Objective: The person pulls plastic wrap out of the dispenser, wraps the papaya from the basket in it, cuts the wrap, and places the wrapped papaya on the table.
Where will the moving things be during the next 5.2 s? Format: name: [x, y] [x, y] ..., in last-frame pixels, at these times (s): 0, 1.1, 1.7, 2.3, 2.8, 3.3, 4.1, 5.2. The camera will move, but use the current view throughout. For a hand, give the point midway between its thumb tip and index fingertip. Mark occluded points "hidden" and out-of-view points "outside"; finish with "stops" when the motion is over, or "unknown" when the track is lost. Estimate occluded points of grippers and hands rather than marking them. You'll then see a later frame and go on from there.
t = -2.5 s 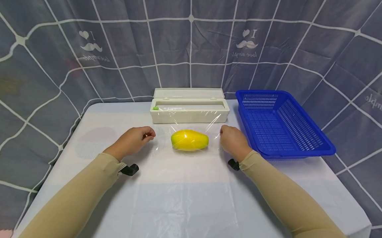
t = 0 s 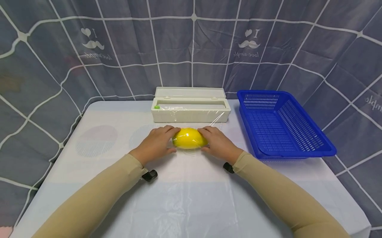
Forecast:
yellow papaya: [190, 138] [190, 137] [189, 137] [189, 136] [189, 134] [189, 133] [189, 129] [189, 122]
clear plastic wrap sheet: [190, 130] [190, 128] [190, 128] [189, 127] [189, 127] [189, 126] [190, 124] [190, 120]
left hand: [176, 140] [178, 136] [181, 137] [179, 135] [179, 135] [175, 133] [176, 129] [175, 122]
right hand: [197, 140] [198, 138] [191, 137] [194, 137] [194, 136] [196, 133] [198, 127] [198, 123]

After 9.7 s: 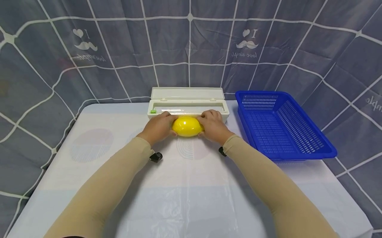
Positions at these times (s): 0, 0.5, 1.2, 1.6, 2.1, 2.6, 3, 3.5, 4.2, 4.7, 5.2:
left hand: [176, 126] [175, 124] [172, 127] [171, 125] [158, 111] [151, 107] [153, 107] [153, 108] stops
right hand: [195, 127] [194, 125] [195, 126] [194, 126] [193, 123] [191, 121] [189, 121] [174, 112] [152, 106] [149, 109] [151, 109]

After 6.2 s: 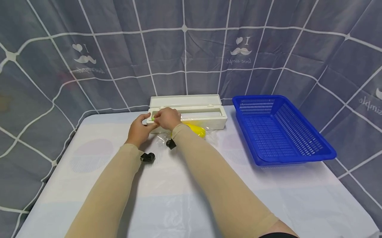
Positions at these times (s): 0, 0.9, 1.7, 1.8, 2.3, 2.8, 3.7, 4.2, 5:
green slide cutter: [153, 117] [166, 118] [183, 117] [184, 117] [186, 117] [189, 117] [207, 116] [217, 115] [224, 116]
right hand: [152, 119] [164, 118] [182, 117] [182, 117] [185, 116] [189, 117] [207, 115] [216, 114] [217, 114]

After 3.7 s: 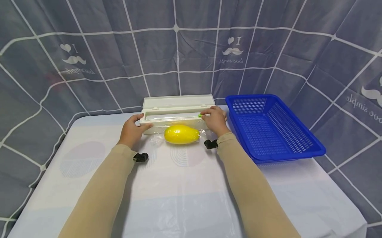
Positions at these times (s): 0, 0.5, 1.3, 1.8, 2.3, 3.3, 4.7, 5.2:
clear plastic wrap sheet: [181, 132] [181, 132] [181, 132] [181, 132] [181, 132] [175, 131] [177, 140] [177, 141]
green slide cutter: [201, 116] [210, 115] [217, 116] [220, 118] [216, 114] stops
left hand: [145, 119] [145, 118] [145, 119] [145, 119] [144, 119] [148, 122] [167, 137] [170, 138]
right hand: [200, 115] [210, 114] [211, 114] [214, 113] [219, 112] [204, 118] [205, 126] [194, 124]

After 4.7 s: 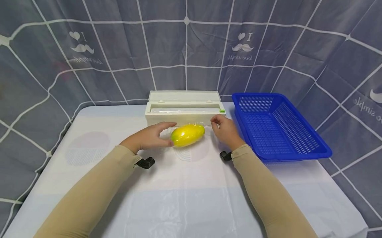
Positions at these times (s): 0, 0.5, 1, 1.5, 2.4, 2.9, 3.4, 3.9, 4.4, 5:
clear plastic wrap sheet: [187, 133] [187, 134] [188, 135] [188, 135] [186, 138] [188, 139] [188, 138] [188, 139] [188, 140] [186, 142]
left hand: [172, 131] [174, 132] [176, 137] [169, 136] [163, 142] [178, 141] [174, 143] [174, 141] [176, 139] [177, 144]
right hand: [210, 122] [199, 119] [200, 123] [203, 130] [201, 135] [200, 137] [201, 136] [199, 136] [200, 138] [193, 136]

